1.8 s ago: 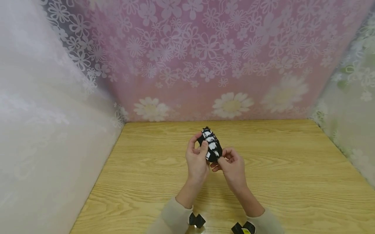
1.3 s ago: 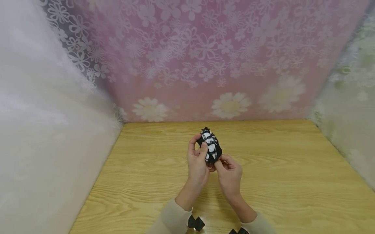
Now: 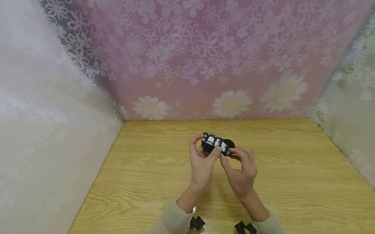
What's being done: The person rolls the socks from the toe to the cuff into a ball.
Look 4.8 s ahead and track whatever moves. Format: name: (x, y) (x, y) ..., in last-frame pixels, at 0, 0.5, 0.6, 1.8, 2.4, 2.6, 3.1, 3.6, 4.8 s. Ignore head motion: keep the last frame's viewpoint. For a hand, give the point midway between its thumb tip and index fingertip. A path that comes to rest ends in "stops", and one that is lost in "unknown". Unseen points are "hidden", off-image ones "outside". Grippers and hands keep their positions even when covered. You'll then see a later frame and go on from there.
black and white sock bundle: (218, 144) (221, 149) (221, 150) (230, 152) (226, 149) (227, 149) (227, 149) (228, 153) (230, 144)
left hand: (216, 141) (222, 149) (222, 148) (226, 149) (226, 148) (224, 149) (224, 149) (227, 154) (229, 145)
right hand: (230, 152) (236, 153) (236, 154) (235, 152) (233, 149) (233, 149) (232, 149) (231, 151) (239, 142)

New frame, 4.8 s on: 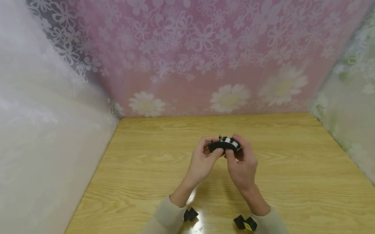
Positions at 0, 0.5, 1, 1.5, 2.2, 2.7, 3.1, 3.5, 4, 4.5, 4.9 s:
black and white sock bundle: (226, 145) (218, 141) (218, 144) (225, 147) (229, 147) (230, 146) (231, 149) (229, 152) (227, 151) stops
left hand: (224, 145) (218, 144) (220, 147) (220, 151) (222, 150) (220, 149) (224, 155) (227, 159) (227, 161) (218, 156) (225, 160)
right hand: (235, 143) (233, 147) (231, 144) (231, 145) (232, 145) (231, 146) (233, 147) (231, 150) (230, 149) (228, 149) (231, 147)

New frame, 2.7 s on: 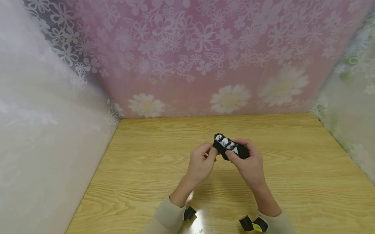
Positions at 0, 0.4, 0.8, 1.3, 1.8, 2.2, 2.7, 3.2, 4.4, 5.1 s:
black and white sock bundle: (230, 147) (232, 150) (230, 153) (227, 153) (223, 151) (226, 150) (225, 145) (232, 145) (227, 148) (220, 150)
left hand: (221, 151) (225, 157) (228, 160) (228, 162) (219, 158) (225, 161) (224, 154) (231, 157) (220, 154) (217, 148)

